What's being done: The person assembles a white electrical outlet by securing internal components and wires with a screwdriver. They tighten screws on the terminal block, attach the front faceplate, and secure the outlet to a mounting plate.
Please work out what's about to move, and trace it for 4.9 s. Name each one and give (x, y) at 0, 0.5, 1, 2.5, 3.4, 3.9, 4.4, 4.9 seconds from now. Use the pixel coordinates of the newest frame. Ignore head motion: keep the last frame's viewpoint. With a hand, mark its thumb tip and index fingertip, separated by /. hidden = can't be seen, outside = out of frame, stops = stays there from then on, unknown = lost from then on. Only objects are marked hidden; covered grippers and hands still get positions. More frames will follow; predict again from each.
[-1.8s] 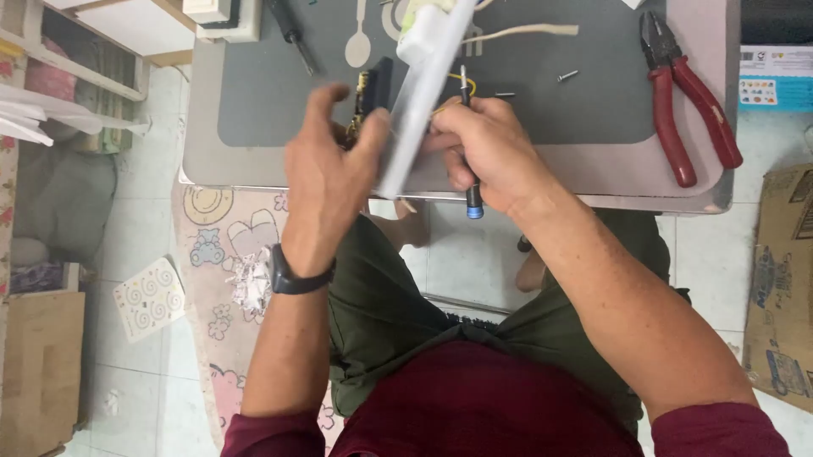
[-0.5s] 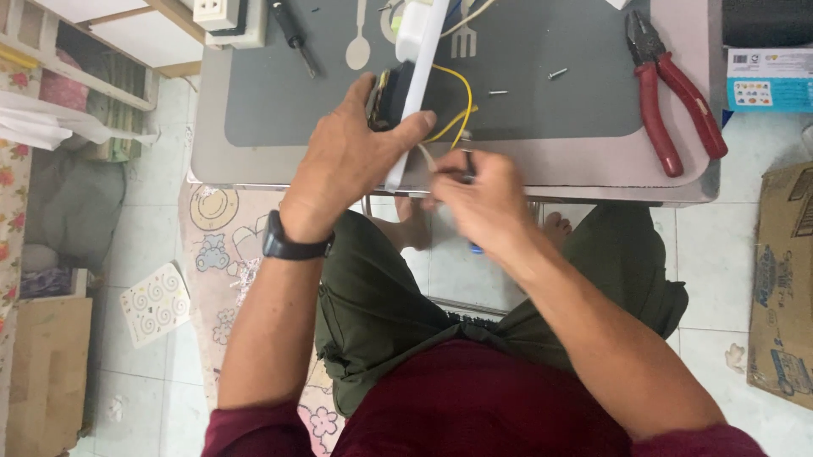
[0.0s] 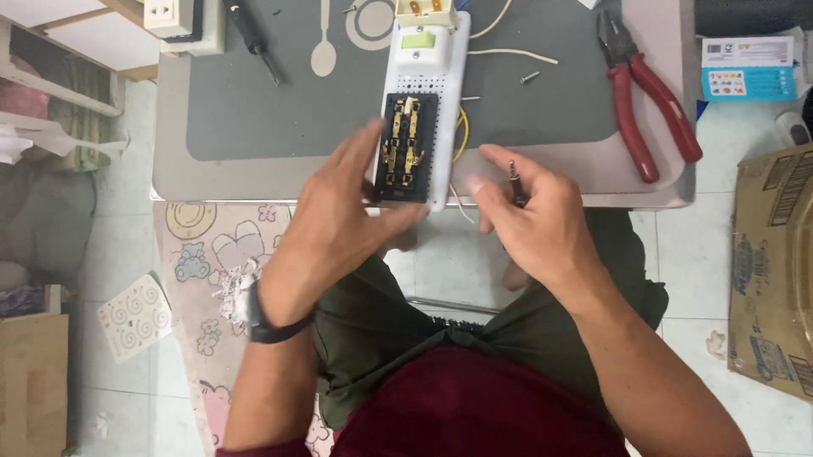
white mounting board with green switch: (426, 99) (417, 90) (412, 85) (408, 56) stops
black socket block with brass terminals: (406, 146) (409, 131) (406, 122) (410, 95) (410, 97) (405, 91) (414, 95) (413, 96)
black precision screwdriver with blue cap: (518, 193) (481, 194) (483, 188) (551, 90) (552, 93) (574, 110) (550, 117) (485, 127)
small silver screw: (530, 76) (530, 76) (530, 76) hidden hidden (521, 107) (491, 131) (442, 148)
left hand: (424, 207)/(395, 117) (385, 196)/(410, 98) (397, 187)/(400, 82) (403, 165)/(396, 47) (404, 165)/(395, 45) (399, 158)/(388, 36) (413, 162)/(395, 47) (411, 165)/(397, 50)
right hand: (478, 183)/(483, 152) (446, 191)/(457, 138) (449, 189)/(460, 132) (527, 85)/(528, 81) (540, 84)/(528, 78) (528, 106)/(525, 101) (502, 123)/(499, 116) (448, 138)/(442, 144)

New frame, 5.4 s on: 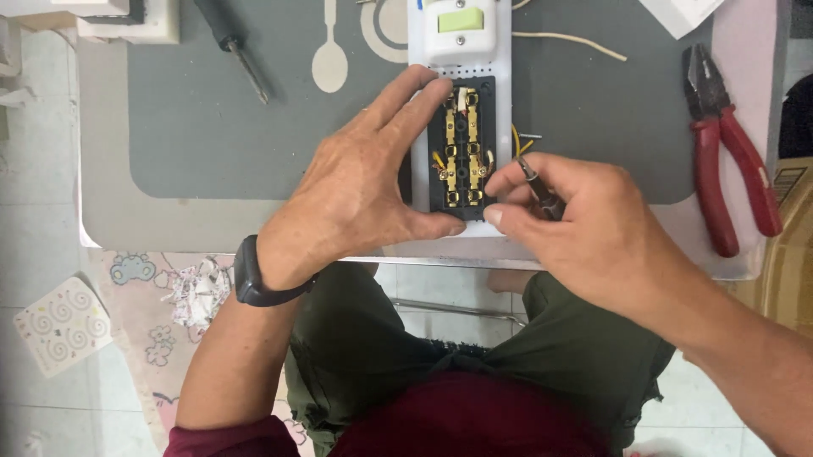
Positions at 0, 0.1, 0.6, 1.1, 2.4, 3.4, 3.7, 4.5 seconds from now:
white mounting board with green switch: (460, 91) (458, 90) (456, 93) (459, 95) (502, 96) (515, 95) (506, 76) (480, 132)
black socket block with brass terminals: (462, 149) (461, 148) (460, 152) (460, 150) (469, 120) (473, 126) (482, 121) (424, 186)
black precision screwdriver with blue cap: (549, 201) (552, 196) (554, 207) (539, 210) (600, 282) (606, 281) (647, 273) (628, 155)
small silver screw: (492, 211) (490, 211) (482, 212) (486, 210) hidden hidden hidden (557, 174)
left hand: (453, 228)/(442, 79) (451, 231)/(441, 81) (449, 231)/(443, 84) (454, 229)/(443, 80) (456, 195)/(465, 69) (461, 202)/(465, 86) (449, 195)/(486, 76) (432, 224)/(395, 154)
right hand: (495, 214)/(491, 198) (496, 207)/(491, 207) (494, 223)/(491, 199) (482, 228)/(488, 204) (580, 247)/(556, 273) (573, 249)/(572, 283) (615, 232)/(615, 225) (587, 137)/(607, 124)

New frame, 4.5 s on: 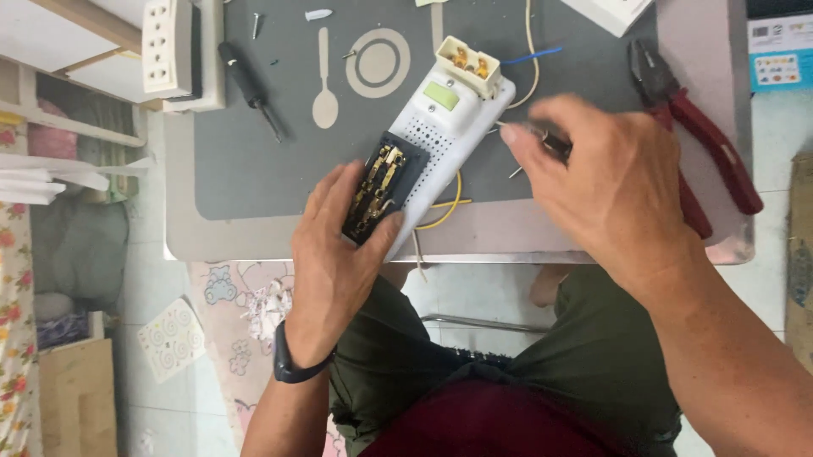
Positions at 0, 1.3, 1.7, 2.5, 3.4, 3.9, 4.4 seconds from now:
white mounting board with green switch: (426, 140) (425, 126) (427, 127) (413, 120) (401, 139) (364, 155) (356, 153)
black socket block with brass terminals: (384, 188) (402, 167) (404, 160) (391, 173) (393, 171) (380, 189) (368, 189)
black precision screwdriver with blue cap: (554, 143) (514, 74) (512, 80) (523, 72) (481, 86) hidden hidden
left hand: (393, 219)/(358, 165) (410, 224)/(395, 164) (392, 207)/(394, 162) (428, 219)/(387, 172) (370, 193)/(357, 138) (381, 214)/(351, 175) (388, 245)/(373, 200)
right hand: (510, 132)/(534, 119) (469, 80)/(468, 78) (470, 82)/(471, 91) (451, 103)/(447, 37) (433, 134)/(474, 116) (388, 146)/(395, 137) unknown

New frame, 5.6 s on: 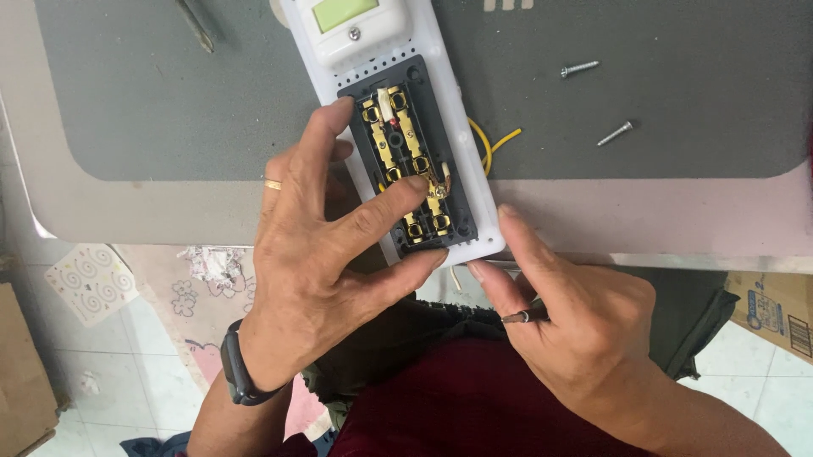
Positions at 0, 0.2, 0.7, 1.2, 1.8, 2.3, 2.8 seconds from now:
white mounting board with green switch: (379, 91) (378, 89) (376, 83) (367, 98) (368, 105) stops
black socket block with brass terminals: (406, 157) (406, 155) (405, 160) (402, 177) stops
black precision screwdriver with blue cap: (533, 314) (542, 312) (693, 160) (658, 233) (593, 245) (567, 231) (564, 238)
small silver screw: (615, 133) (615, 133) (607, 136) (538, 200) (476, 235) (467, 228) hidden
left hand: (446, 239)/(421, 180) (443, 240)/(422, 181) (440, 247)/(420, 189) (436, 259)/(413, 201) stops
right hand: (479, 257)/(511, 219) (496, 259)/(519, 223) (623, 142)/(609, 123) (552, 196)/(545, 200) (481, 255)/(472, 239) (467, 242)/(466, 222) (461, 238)/(465, 223)

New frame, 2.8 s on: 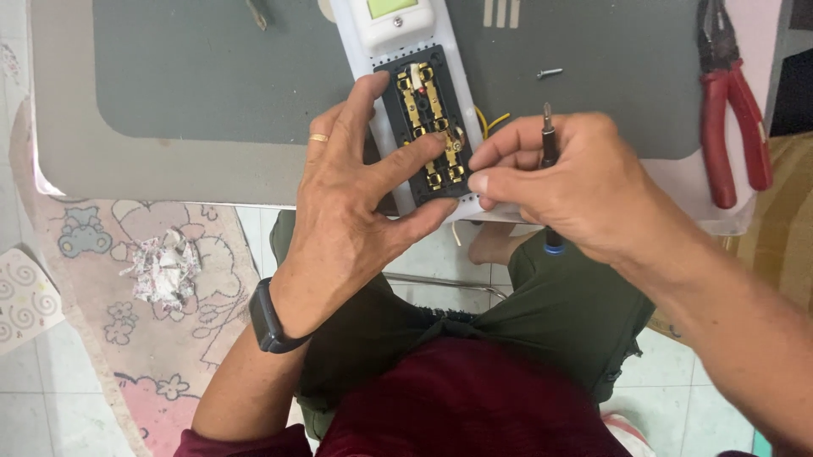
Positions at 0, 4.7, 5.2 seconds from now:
black precision screwdriver with blue cap: (551, 175) (732, 101) (795, 47)
left hand: (452, 196)/(439, 141) (451, 200)/(424, 154) (517, 169)/(434, 57)
right hand: (471, 182)/(473, 171) outside/(785, 77) outside

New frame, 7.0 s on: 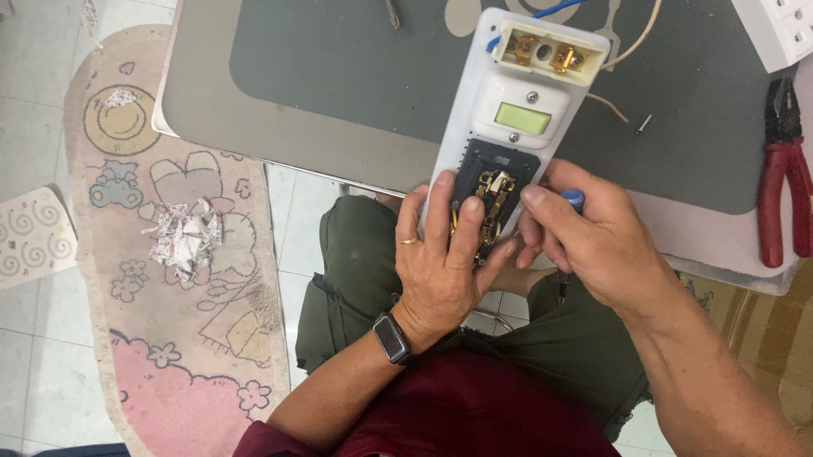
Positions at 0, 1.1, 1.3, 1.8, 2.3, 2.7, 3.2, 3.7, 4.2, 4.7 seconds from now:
white mounting board with green switch: (508, 146) (512, 130) (512, 131) (510, 122) (474, 110) (478, 130) (486, 145) (490, 134) (493, 140) (495, 142)
black socket block with brass terminals: (489, 199) (496, 192) (493, 193) (495, 185) (486, 173) (483, 184) (482, 187) (483, 178) stops
black precision screwdriver with blue cap: (568, 245) (663, 152) (665, 149) (658, 173) (538, 117) (591, 149) (596, 153) (612, 53) (586, 48) (534, 45)
small silver screw: (644, 123) hidden hidden (544, 155) (477, 122) (492, 123) (498, 116) (473, 115) (472, 103) (480, 107)
left hand: (512, 237)/(473, 204) (524, 231)/(476, 188) (521, 228)/(475, 188) (519, 222)/(469, 185) (510, 208)/(469, 162) (533, 227)/(454, 145) (496, 125)/(504, 115) (466, 120)/(482, 106) (474, 104)/(481, 94) (480, 116)/(486, 104)
right hand: (527, 192)/(512, 206) (639, 135)/(634, 132) (646, 138)/(633, 125) (555, 161)/(549, 151) (485, 125)/(478, 119) (498, 118)/(502, 91) (512, 107)/(510, 68) outside outside/(572, 5) outside/(582, 28)

